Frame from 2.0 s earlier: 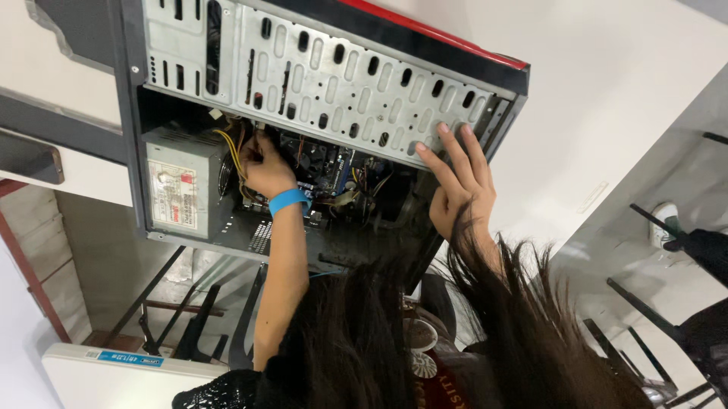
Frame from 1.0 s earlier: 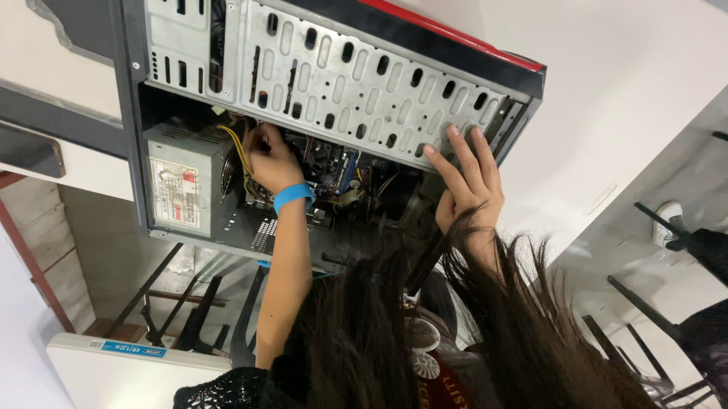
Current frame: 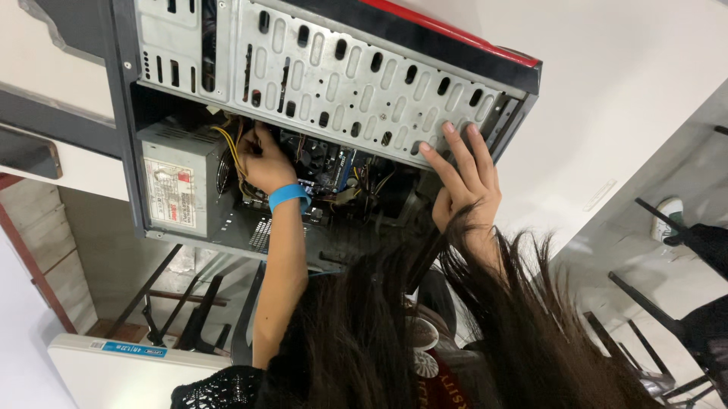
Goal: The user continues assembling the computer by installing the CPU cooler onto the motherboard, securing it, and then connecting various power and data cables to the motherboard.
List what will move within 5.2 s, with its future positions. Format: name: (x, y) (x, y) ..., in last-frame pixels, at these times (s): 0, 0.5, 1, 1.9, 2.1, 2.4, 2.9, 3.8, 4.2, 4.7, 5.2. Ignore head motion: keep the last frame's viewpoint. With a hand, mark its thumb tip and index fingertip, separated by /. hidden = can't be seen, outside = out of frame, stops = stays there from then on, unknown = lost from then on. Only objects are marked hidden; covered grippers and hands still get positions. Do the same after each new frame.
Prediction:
left hand: (253, 130)/(257, 135) (254, 130)/(257, 136) (253, 130)/(251, 136) (265, 131)/(246, 127) (262, 126)/(245, 125) (259, 129)/(249, 127) (262, 130)/(258, 126) (265, 128)/(258, 128) (262, 126)/(251, 122) stops

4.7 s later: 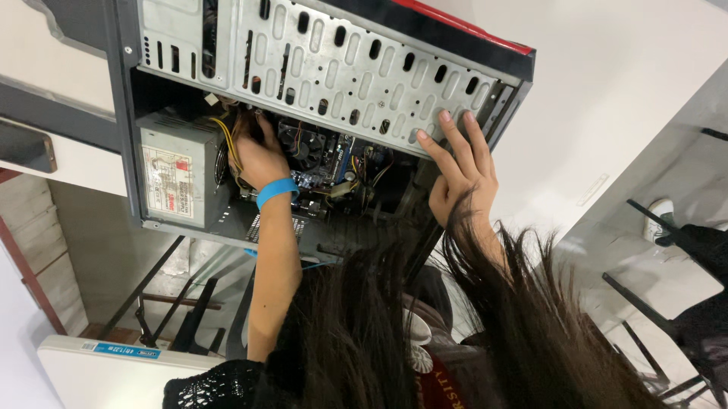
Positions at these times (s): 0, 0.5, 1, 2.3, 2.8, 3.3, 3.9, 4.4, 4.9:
left hand: (259, 120)/(248, 115) (260, 119)/(248, 113) (263, 117)/(254, 120) (275, 129)/(266, 132) (264, 115)/(255, 115) (265, 113)/(261, 113) (266, 110)/(260, 110) (317, 204)/(303, 168) outside
right hand: (458, 176)/(420, 143) (458, 177)/(421, 142) (457, 179)/(419, 144) (457, 178)/(417, 143) (456, 180)/(420, 145) (458, 181)/(420, 146) (459, 182)/(422, 147) (403, 206)/(365, 181) (257, 165)/(256, 145)

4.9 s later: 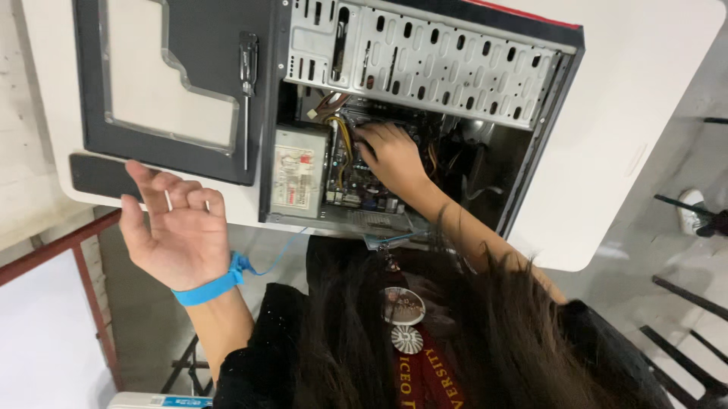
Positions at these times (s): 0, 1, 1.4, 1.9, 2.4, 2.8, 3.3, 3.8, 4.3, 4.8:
left hand: (130, 207)/(132, 176) (239, 197)/(245, 182) (346, 186)/(360, 163) (331, 192)/(340, 177) (303, 202)/(277, 166) (129, 218)/(133, 206) unknown
right hand: (360, 151)/(357, 135) (393, 183)/(384, 164) (484, 235)/(478, 219) (473, 231)/(465, 217) (495, 246)/(475, 233) (450, 257)/(446, 246) (459, 247)/(461, 230) (288, 322)/(264, 275) (257, 333)/(252, 317) (390, 286)/(396, 290)

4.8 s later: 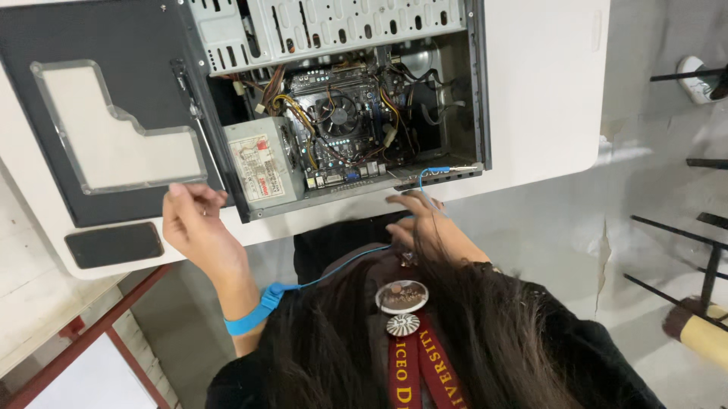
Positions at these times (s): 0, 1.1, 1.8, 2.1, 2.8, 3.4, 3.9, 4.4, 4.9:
left hand: (172, 194)/(201, 199) (328, 182)/(331, 182) (334, 173)/(342, 178) (326, 152)/(340, 139) (227, 155)/(224, 158) (230, 154)/(237, 176) (231, 157)/(224, 163) (210, 168)/(196, 162) (227, 173)/(188, 170)
right hand: (389, 240)/(399, 244) (432, 183)/(427, 213) (427, 170)/(423, 199) (428, 162)/(412, 195) (466, 179)/(431, 196) (451, 177)/(446, 169) (453, 170)/(450, 166) (456, 180)/(451, 166) (466, 100)/(501, 67)

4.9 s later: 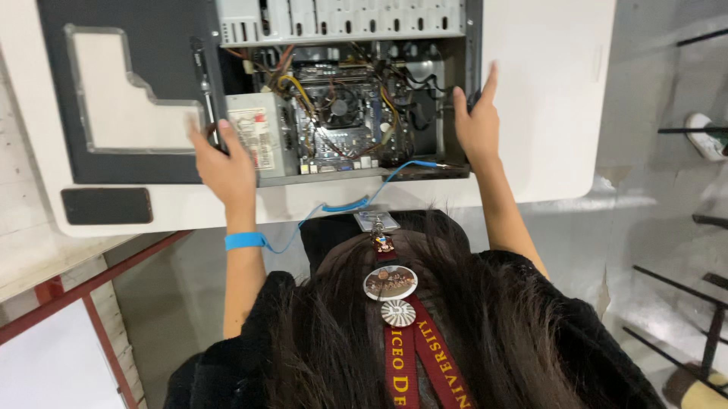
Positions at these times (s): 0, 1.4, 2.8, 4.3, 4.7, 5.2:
black-handled screwdriver: (205, 87) (205, 87) (205, 87) (205, 87) (211, 105) outside
left hand: (222, 128)/(186, 122) (249, 199)/(254, 195) (230, 124)/(222, 129) (186, 105)/(184, 98) (207, 70)/(191, 79) outside
right hand: (461, 96)/(498, 69) (458, 108)/(477, 92) (453, 119)/(452, 107) (512, 145)/(519, 123) (525, 235)/(538, 219) (503, 123)/(504, 103)

